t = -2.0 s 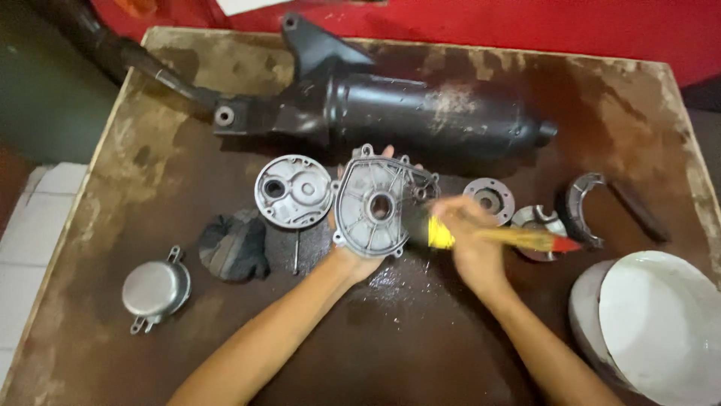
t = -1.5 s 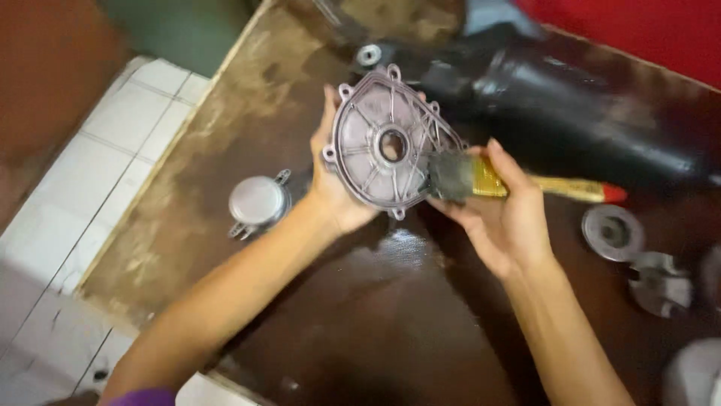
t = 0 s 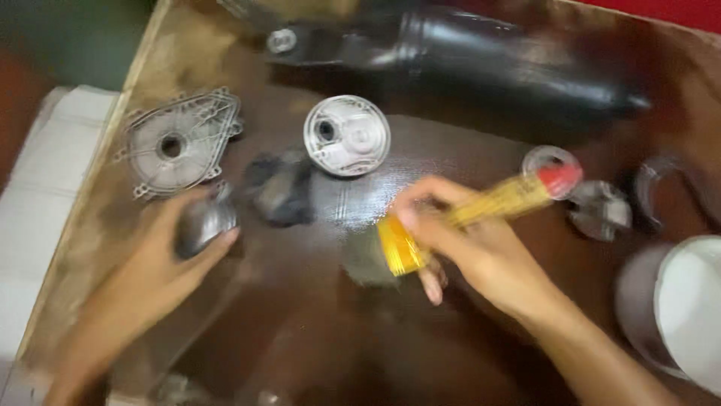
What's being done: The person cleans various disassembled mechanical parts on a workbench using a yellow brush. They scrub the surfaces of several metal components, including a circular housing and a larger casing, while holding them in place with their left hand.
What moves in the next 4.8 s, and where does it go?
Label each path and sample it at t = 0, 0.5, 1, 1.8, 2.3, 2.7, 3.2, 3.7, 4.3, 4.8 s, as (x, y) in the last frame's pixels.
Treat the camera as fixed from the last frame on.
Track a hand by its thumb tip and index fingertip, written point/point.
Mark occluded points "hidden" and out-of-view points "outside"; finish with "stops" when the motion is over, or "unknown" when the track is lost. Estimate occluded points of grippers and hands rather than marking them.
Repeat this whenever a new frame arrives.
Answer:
small round metal cap with two tabs: (205, 222) (419, 200) (465, 174) (453, 162) (430, 165) (435, 154) (434, 158) (438, 170) stops
yellow brush with red tip: (451, 220) outside (573, 220) (483, 211) (489, 219) (486, 199) (493, 198) (499, 183) (481, 209) (484, 204)
left hand: (229, 238)/(205, 193) (400, 160)/(437, 194) (443, 144)/(476, 167) (434, 134)/(456, 134) (406, 136)/(435, 141) (410, 126)/(441, 161) (413, 132)/(444, 155) (420, 140)/(445, 147) (424, 136)/(447, 139) (424, 138)/(446, 139)
right hand: (407, 214)/(394, 220) outside (540, 197)/(536, 192) (480, 190)/(479, 190) (486, 199)/(485, 197) (501, 178)/(499, 178) (504, 175)/(499, 181) (512, 162)/(506, 164) (469, 188)/(479, 183) (477, 181)/(489, 178)

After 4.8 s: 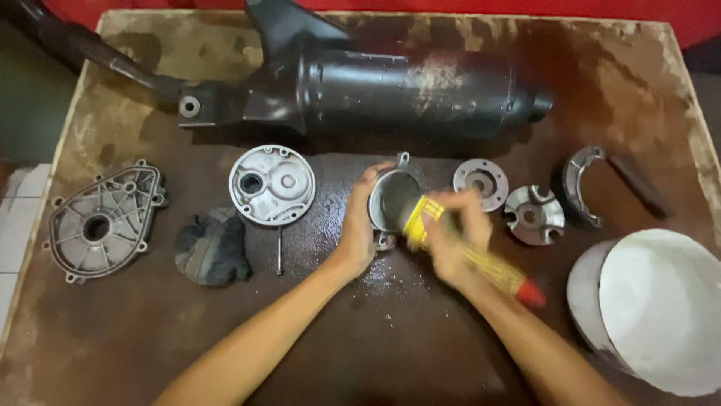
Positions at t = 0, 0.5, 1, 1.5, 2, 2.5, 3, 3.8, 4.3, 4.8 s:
small round metal cap with two tabs: (395, 200) (381, 191) (381, 191) (395, 203) (399, 202) (392, 195) (392, 199) (378, 188) (377, 192) (391, 200)
yellow brush with red tip: (439, 233) (439, 235) (437, 244) (438, 237) (443, 235) (448, 214) (449, 215) (443, 226) (447, 222) (445, 219)
left hand: (368, 172)/(395, 167) (350, 165)/(388, 175) (346, 167)/(387, 164) (372, 177)/(394, 166) (377, 178)/(398, 168) (369, 172)/(390, 166) (372, 174)/(394, 166) (347, 185)/(382, 197) (346, 168)/(390, 189) (366, 177)/(391, 168)
right hand: (428, 210)/(439, 206) (430, 212)/(436, 211) (425, 226)/(429, 222) (429, 215)/(434, 208) (437, 215)/(440, 208) (442, 194)/(441, 185) (443, 194)/(444, 181) (429, 203)/(435, 198) (439, 199)/(447, 197) (445, 194)/(450, 193)

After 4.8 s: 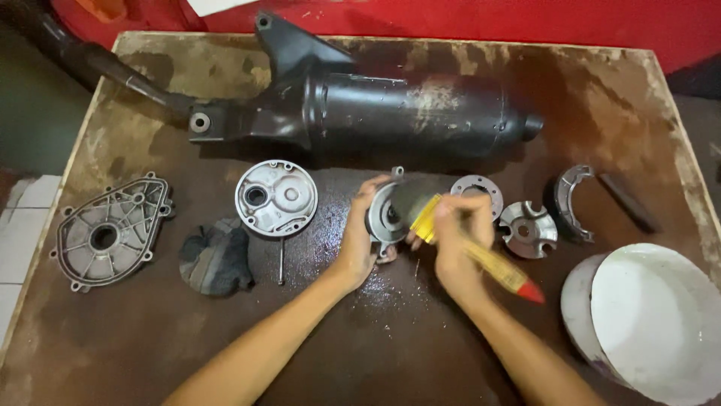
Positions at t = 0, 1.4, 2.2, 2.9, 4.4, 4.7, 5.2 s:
small round metal cap with two tabs: (390, 212) (376, 204) (382, 204) (391, 206) (379, 213) stops
yellow brush with red tip: (442, 230) (444, 255) (446, 233) (446, 236) (442, 245) (447, 233) (446, 231)
left hand: (366, 190)/(390, 182) (387, 198)/(374, 180) (391, 196)/(371, 186) (375, 184)/(384, 155) (353, 184)/(379, 179) stops
right hand: (441, 206)/(446, 205) (430, 237)/(433, 237) (438, 213)/(443, 208) (443, 214)/(449, 210) (432, 224)/(435, 224) (437, 213)/(441, 207) (437, 212)/(440, 210)

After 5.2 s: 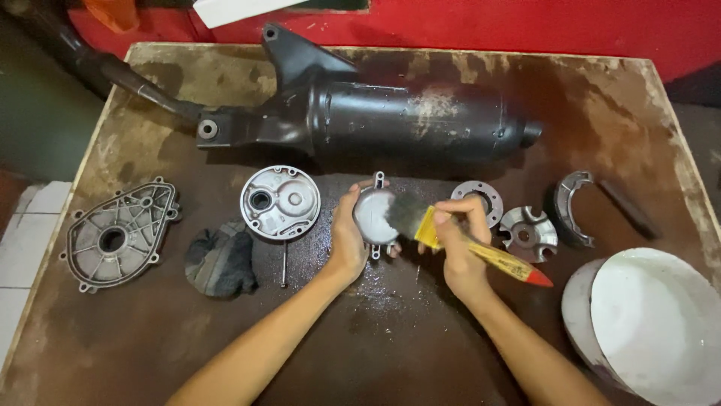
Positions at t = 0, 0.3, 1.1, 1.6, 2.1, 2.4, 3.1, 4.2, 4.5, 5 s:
yellow brush with red tip: (446, 235) (444, 243) (446, 230) (440, 237) (436, 253) (444, 241) (430, 260) (434, 253) stops
right hand: (437, 216)/(440, 213) (431, 226)/(434, 224) (437, 212)/(435, 203) (427, 219)/(428, 210) (414, 240)/(413, 236) (430, 221)/(431, 220) (408, 248)/(407, 244) (411, 241)/(402, 236) stops

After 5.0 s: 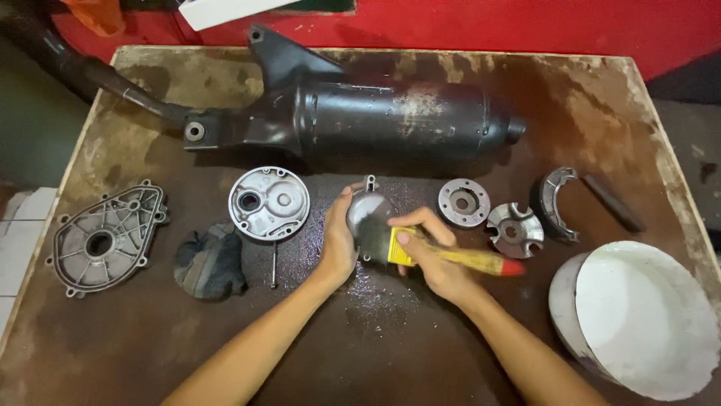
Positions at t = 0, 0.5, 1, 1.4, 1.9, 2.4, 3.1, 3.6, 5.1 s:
yellow brush with red tip: (422, 249) (428, 247) (430, 237) (421, 253) (421, 255) (422, 252) (427, 239) (434, 229) (421, 251)
right hand: (400, 237)/(392, 230) (410, 230)/(407, 224) (414, 220)/(410, 215) (398, 240)/(396, 239) (407, 236)/(404, 239) (403, 239)/(407, 233) (415, 220)/(419, 213) (422, 210)/(423, 208) (398, 239)/(399, 233)

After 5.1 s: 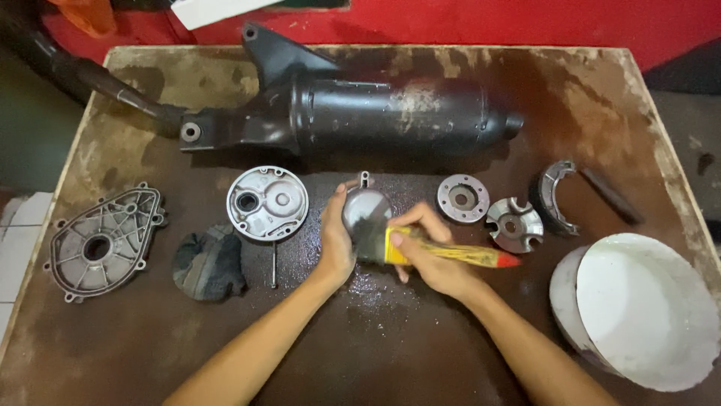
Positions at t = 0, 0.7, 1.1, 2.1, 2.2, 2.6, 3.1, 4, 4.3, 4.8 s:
yellow brush with red tip: (419, 248) (432, 221) (428, 233) (431, 226) (420, 246) (429, 227) (418, 245) (428, 233) (427, 230) (420, 250)
right hand: (395, 238)/(396, 231) (424, 203)/(421, 196) (409, 221)/(409, 218) (418, 208)/(418, 201) (396, 234)/(398, 231) (415, 208)/(414, 206) (397, 232)/(397, 233) (409, 216)/(405, 214) (414, 210)/(410, 208) (395, 239)/(394, 237)

